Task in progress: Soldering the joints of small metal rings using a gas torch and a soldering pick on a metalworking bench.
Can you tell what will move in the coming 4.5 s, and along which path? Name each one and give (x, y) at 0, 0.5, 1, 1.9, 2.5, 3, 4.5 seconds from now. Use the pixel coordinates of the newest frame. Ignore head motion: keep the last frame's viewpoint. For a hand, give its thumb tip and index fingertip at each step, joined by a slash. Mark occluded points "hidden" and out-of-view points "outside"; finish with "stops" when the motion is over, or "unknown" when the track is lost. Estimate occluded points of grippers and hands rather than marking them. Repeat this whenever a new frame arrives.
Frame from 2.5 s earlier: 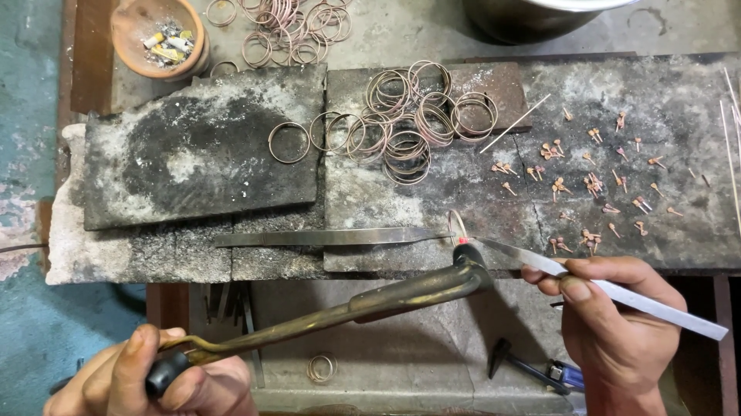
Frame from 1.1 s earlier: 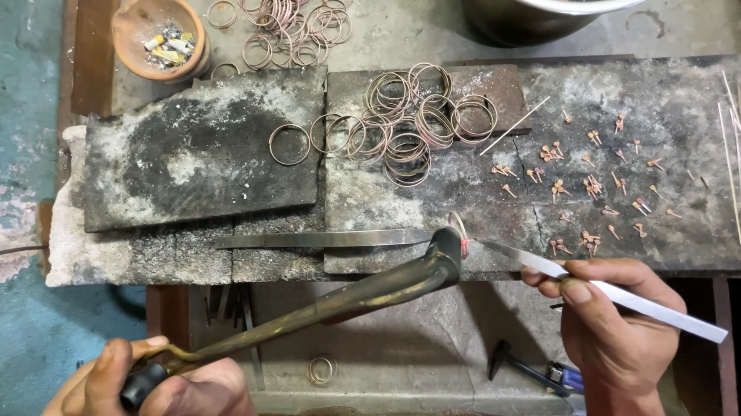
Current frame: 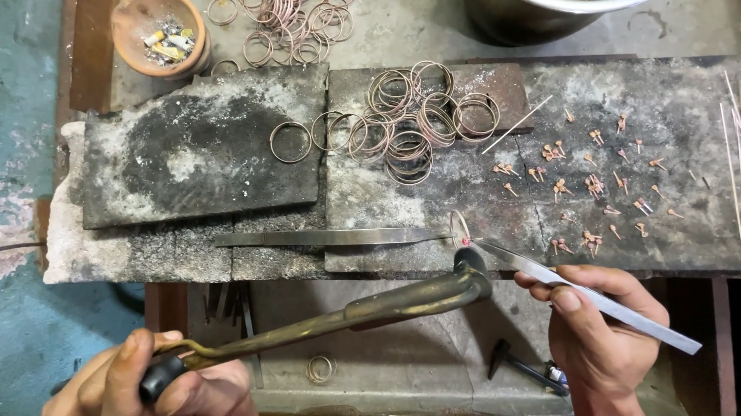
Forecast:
left hand: (171, 380)/(129, 331) (178, 379)/(131, 336) (174, 377)/(131, 331) (170, 383)/(123, 337) (176, 385)/(138, 352) (175, 383)/(138, 344) (186, 379)/(143, 342)

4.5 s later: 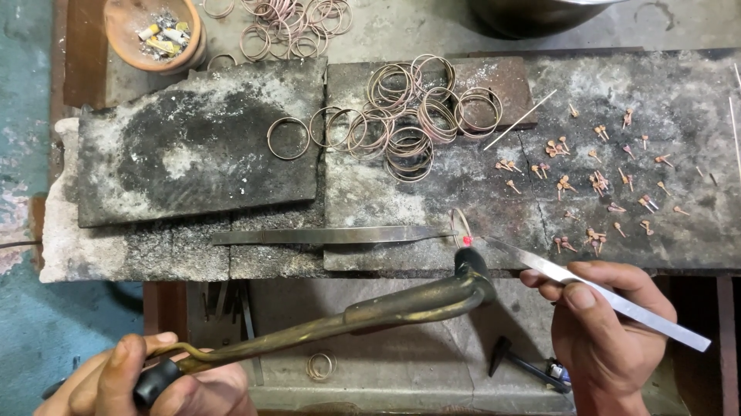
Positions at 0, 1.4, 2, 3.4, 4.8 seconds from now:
brass gas torch: (328, 326) (315, 321) (278, 275) (256, 66) (143, 59)
steel soldering tweezers: (597, 292) (597, 293) (617, 295) (708, 312) (625, 152)
copper wire ring: (461, 225) (461, 225) (461, 225) (506, 259) hidden
left hand: (183, 380)/(139, 342) (184, 380)/(126, 353) (129, 375)/(51, 336) (262, 241)/(222, 226) (168, 265)/(125, 243)
right hand: (574, 295)/(583, 272) (573, 294)/(583, 270) (607, 286)/(592, 265) (667, 286)/(649, 304) (576, 137)/(578, 120)

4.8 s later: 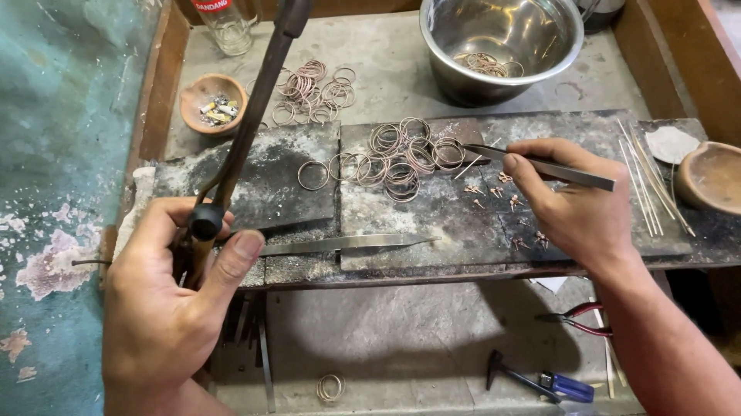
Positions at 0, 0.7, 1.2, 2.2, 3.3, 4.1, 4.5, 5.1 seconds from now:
brass gas torch: (252, 116) (417, 152) (437, 165) (443, 163) (426, 155) (445, 171) (430, 141) (281, 215)
steel soldering tweezers: (540, 166) (554, 280) (505, 292) (528, 275) (541, 278) (541, 270) (568, 220) (581, 252)
flat cross-lock tweezers: (342, 243) (342, 243) (356, 240) (361, 241) (367, 238) (361, 238) (348, 232) (348, 232)
copper wire ring: (449, 154) (435, 200) (423, 237) (439, 234) (441, 234) (441, 231) (441, 221) (441, 221)
left hand: (251, 238)/(221, 228) (367, 255)/(348, 228) (371, 250)/(361, 226) (370, 246)/(366, 224) (367, 241)/(352, 224) (371, 248)/(364, 229) (376, 227)/(339, 217) (216, 293)/(197, 277)
right hand: (509, 159)/(509, 149) (515, 275)/(514, 256) (477, 291)/(473, 275) (522, 271)/(522, 259) (531, 268)/(525, 262) (529, 262)/(524, 256) (543, 205)/(540, 196) (560, 239)/(564, 226)

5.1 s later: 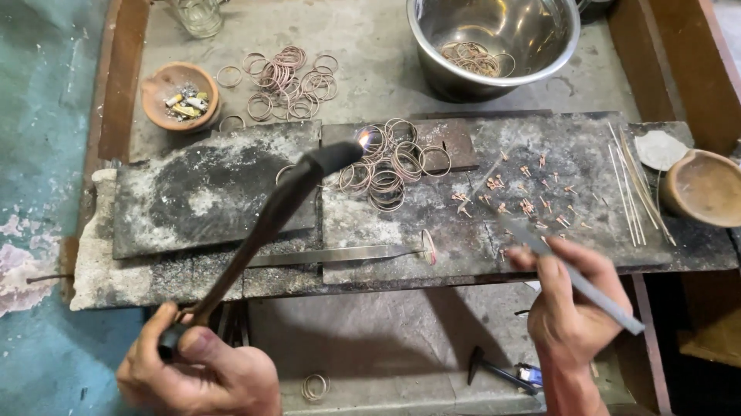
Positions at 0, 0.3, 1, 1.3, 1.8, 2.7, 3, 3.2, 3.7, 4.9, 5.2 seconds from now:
brass gas torch: (257, 237) (313, 283) (324, 299) (323, 294) (322, 295) (321, 293) (322, 293) (321, 293) (321, 293) (288, 278) (288, 276)
steel soldering tweezers: (567, 270) (540, 283) (530, 284) (529, 282) (528, 283) (527, 284) (527, 283) (527, 283) (527, 283) (582, 267) (573, 244)
left hand: (186, 331)/(167, 307) (198, 342)/(169, 308) (199, 356)/(169, 301) (201, 354)/(171, 297) (199, 353)/(171, 293) (198, 351)/(167, 290) (197, 350)/(166, 291) (195, 352)/(165, 292) (197, 352)/(165, 291) (179, 350)/(129, 299) (177, 350)/(131, 297)
right hand: (547, 256)/(552, 242) (539, 292)/(542, 274) (526, 293)/(536, 278) (524, 293)/(533, 277) (525, 293)/(533, 279) (521, 295)/(532, 279) (523, 294)/(532, 279) (522, 295)/(532, 279) (523, 295)/(532, 279) (550, 247)/(559, 240) (546, 226)/(551, 224)

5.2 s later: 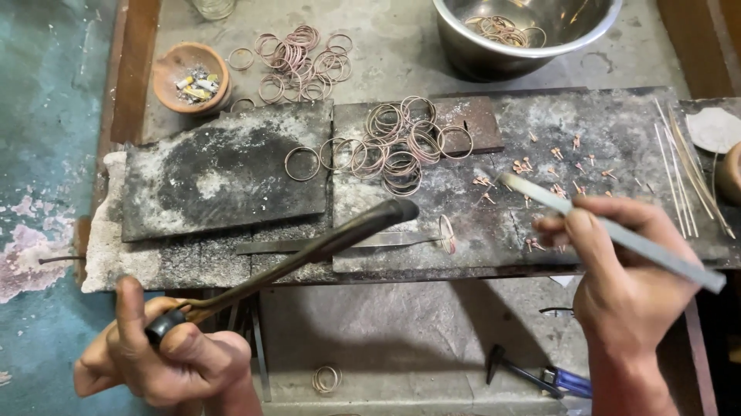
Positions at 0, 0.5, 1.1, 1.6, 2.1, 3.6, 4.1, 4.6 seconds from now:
brass gas torch: (292, 262) (316, 279) (326, 286) (327, 284) (328, 285) (285, 256) (280, 257) (279, 257)
steel soldering tweezers: (611, 231) (560, 282) (558, 282) (558, 282) (558, 282) (715, 252) (736, 241) outside
left hand: (170, 338)/(125, 281) (190, 338)/(155, 279) (197, 341)/(162, 279) (199, 340)/(161, 279) (198, 339)/(164, 278) (178, 332)/(130, 277) (170, 334)/(122, 279) (173, 331)/(121, 278)
right hand: (579, 210)/(585, 208) (554, 289)/(563, 268) (550, 288)/(560, 274) (548, 288)/(559, 274) (550, 288)/(559, 273) (732, 263)/(739, 257) unknown

